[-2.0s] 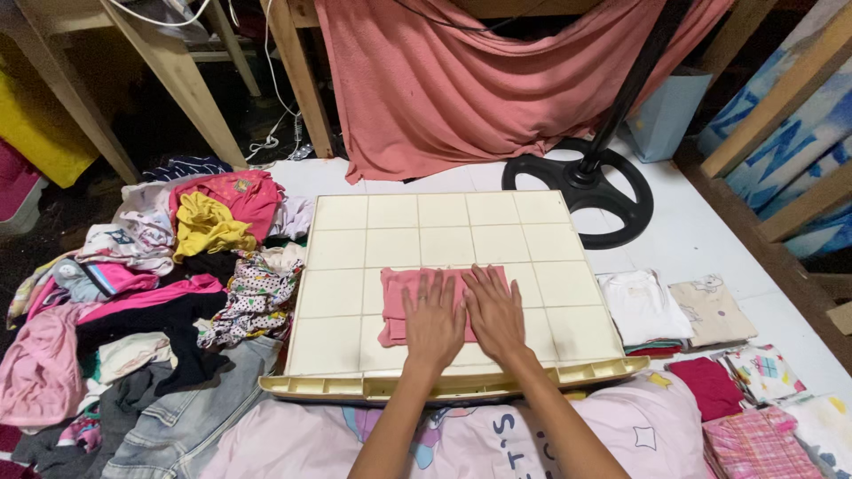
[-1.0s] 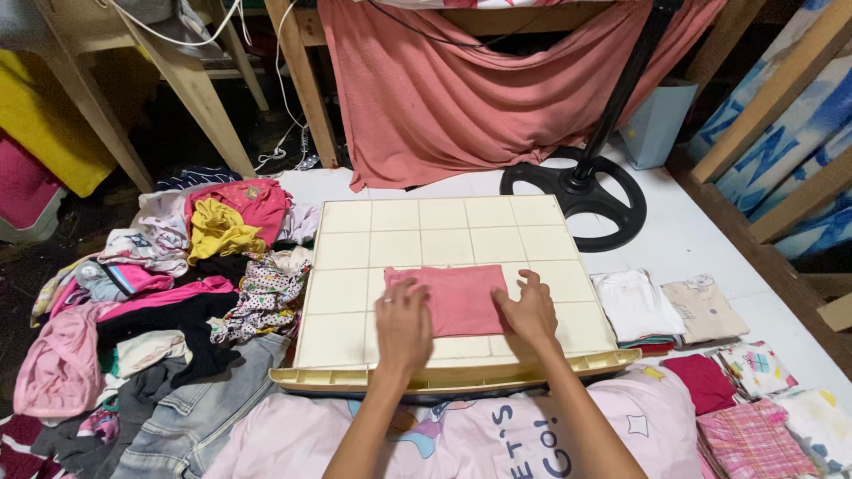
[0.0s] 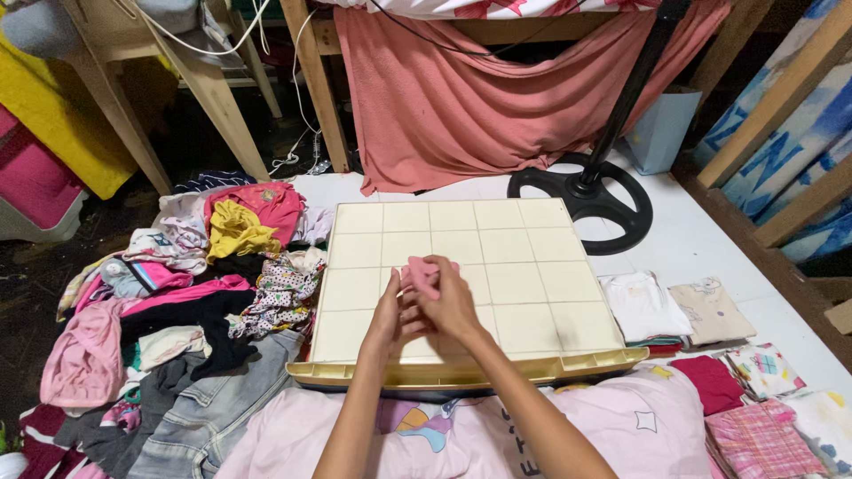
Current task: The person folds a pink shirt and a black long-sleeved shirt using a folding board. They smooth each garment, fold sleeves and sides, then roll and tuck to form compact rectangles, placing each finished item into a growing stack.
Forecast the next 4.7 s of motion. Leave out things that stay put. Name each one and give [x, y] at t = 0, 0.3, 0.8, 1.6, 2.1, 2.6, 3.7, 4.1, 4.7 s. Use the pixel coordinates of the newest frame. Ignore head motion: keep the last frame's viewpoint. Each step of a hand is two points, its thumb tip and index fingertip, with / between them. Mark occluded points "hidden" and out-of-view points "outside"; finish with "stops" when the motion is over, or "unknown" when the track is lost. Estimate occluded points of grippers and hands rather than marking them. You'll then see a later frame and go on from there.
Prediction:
pink shirt: [421, 279] [423, 292] [424, 294] [461, 299] [464, 303] [455, 301] [456, 299] [466, 298] [480, 304]
left hand: [392, 276]/[419, 280] [410, 302]/[398, 282] [403, 302]/[391, 282] [442, 291]/[433, 280] [453, 296]/[435, 291] [469, 295]/[472, 262] [420, 298]/[418, 278] [499, 292]/[500, 254] [543, 318]/[534, 278]
right hand: [423, 297]/[427, 260] [427, 294]/[428, 263] [432, 314]/[433, 286] [506, 291]/[527, 264] [514, 303]/[521, 290] [512, 303]/[518, 291] [487, 333]/[509, 288] [546, 276]/[531, 276] [570, 295]/[569, 283]

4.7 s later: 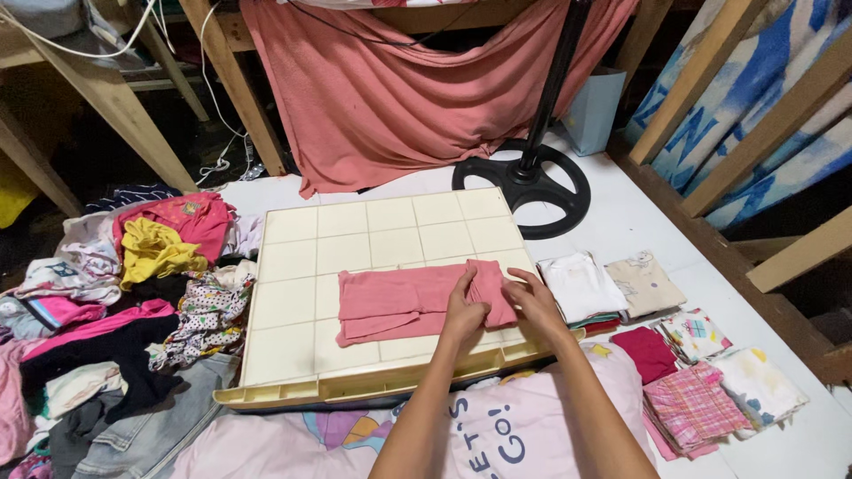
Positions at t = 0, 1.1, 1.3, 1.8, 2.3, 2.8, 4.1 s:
pink shirt: [423, 301] [414, 303] [417, 303] [416, 304] [405, 304] [395, 291] [382, 299]
left hand: [486, 308]/[475, 268] [479, 308]/[472, 280] [481, 310]/[471, 279] [485, 309]/[471, 278] [469, 270]/[467, 282] [380, 279]/[381, 277] [357, 290]/[347, 268]
right hand: [507, 283]/[507, 271] [483, 288]/[489, 263] [497, 273]/[500, 254] [495, 301]/[513, 289] [474, 291]/[488, 279] [401, 329]/[420, 278] [404, 291]/[406, 275]

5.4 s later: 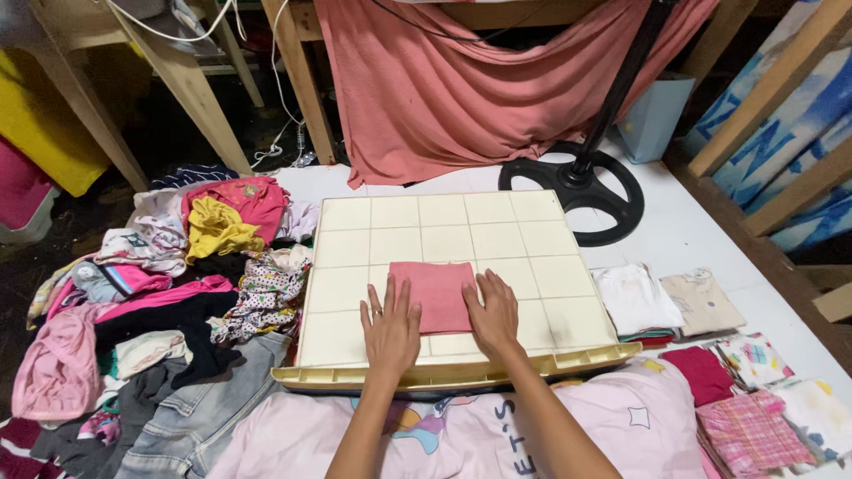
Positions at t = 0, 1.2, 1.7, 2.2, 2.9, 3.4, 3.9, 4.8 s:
pink shirt: [433, 295] [432, 296] [446, 257] [462, 280] [450, 303] [451, 310] [457, 308] [449, 304]
left hand: [417, 306]/[405, 281] [399, 285]/[402, 290] [414, 246]/[448, 253] [449, 272]/[453, 277] [414, 326]/[408, 341] [419, 307]/[405, 312] [448, 291]/[418, 292] [421, 324]/[411, 340]
right hand: [464, 286]/[479, 275] [442, 284]/[438, 291] [460, 297]/[459, 268] [468, 334]/[457, 308] [480, 327]/[492, 320] [486, 285]/[486, 294] [465, 286]/[479, 296] [478, 315]/[492, 315]

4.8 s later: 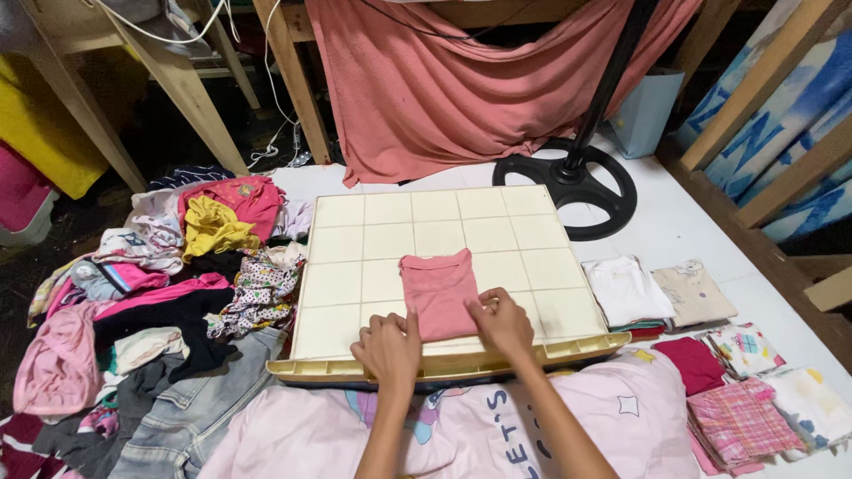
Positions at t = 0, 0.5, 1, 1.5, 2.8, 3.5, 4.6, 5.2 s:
left hand: [413, 314]/[404, 330] [440, 317]/[433, 290] [461, 261]/[446, 242] [474, 256]/[460, 256] [397, 262]/[402, 251] [400, 256]/[391, 259] [405, 291]/[392, 301] [410, 289]/[388, 282]
right hand: [469, 304]/[484, 305] [446, 320]/[456, 286] [456, 306]/[473, 285] [463, 309]/[468, 300] [436, 291]/[450, 260] [438, 292]/[454, 261] [465, 287]/[483, 276] [454, 288]/[470, 285]

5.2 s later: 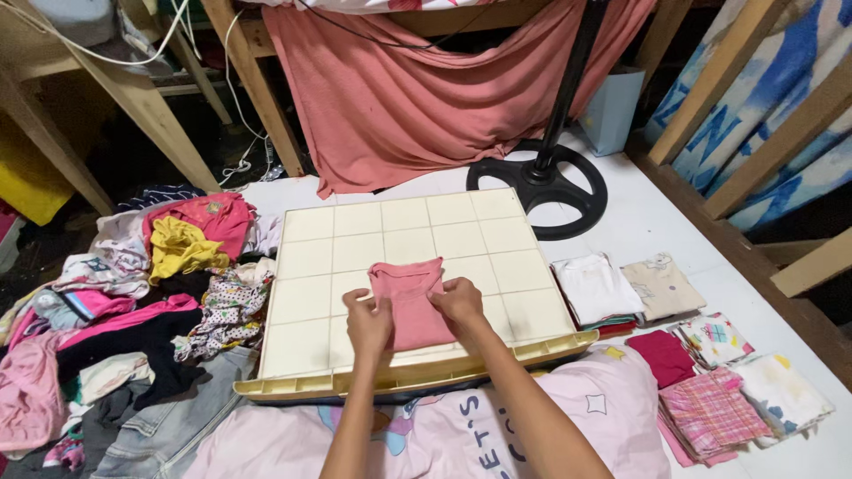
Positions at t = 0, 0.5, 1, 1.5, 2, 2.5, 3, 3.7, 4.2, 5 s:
pink shirt: [411, 303] [415, 305] [470, 290] [585, 268] [596, 274] [632, 260] [694, 263] [667, 280] [667, 277] [667, 266]
left hand: [385, 297]/[362, 292] [385, 319]/[388, 293] [442, 301]/[444, 270] [557, 292]/[558, 253] [580, 292]/[571, 264] [601, 265]/[607, 242] [667, 252]/[677, 231] [639, 268]/[638, 269] [649, 279]/[627, 273] [657, 276]/[641, 269]
right hand: [429, 294]/[445, 290] [435, 290]/[446, 285] [495, 287]/[492, 248] [614, 265]/[596, 244] [624, 271]/[605, 252] [660, 263]/[651, 243] [698, 285]/[714, 269] [673, 301]/[685, 287] [675, 297]/[688, 281] [684, 272]/[705, 268]

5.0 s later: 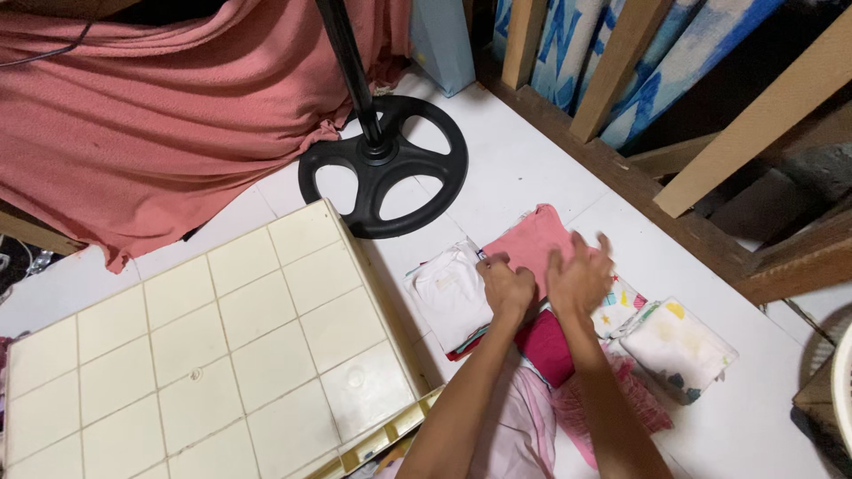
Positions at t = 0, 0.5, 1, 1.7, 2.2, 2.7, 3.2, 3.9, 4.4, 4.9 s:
pink shirt: [534, 246] [531, 243] [527, 252] [535, 248] [512, 268] stops
left hand: [521, 269]/[505, 260] [492, 254]/[488, 240] [498, 274]/[488, 269] [501, 272]/[491, 255] [473, 283]/[472, 263] [363, 328]/[362, 306] [151, 452]/[145, 426] outside outside outside
right hand: [551, 252]/[575, 236] [516, 244]/[520, 225] [532, 238]/[531, 222] [510, 251]/[530, 225] [539, 292]/[540, 290] [485, 286]/[487, 273] [219, 410]/[219, 396] outside outside outside

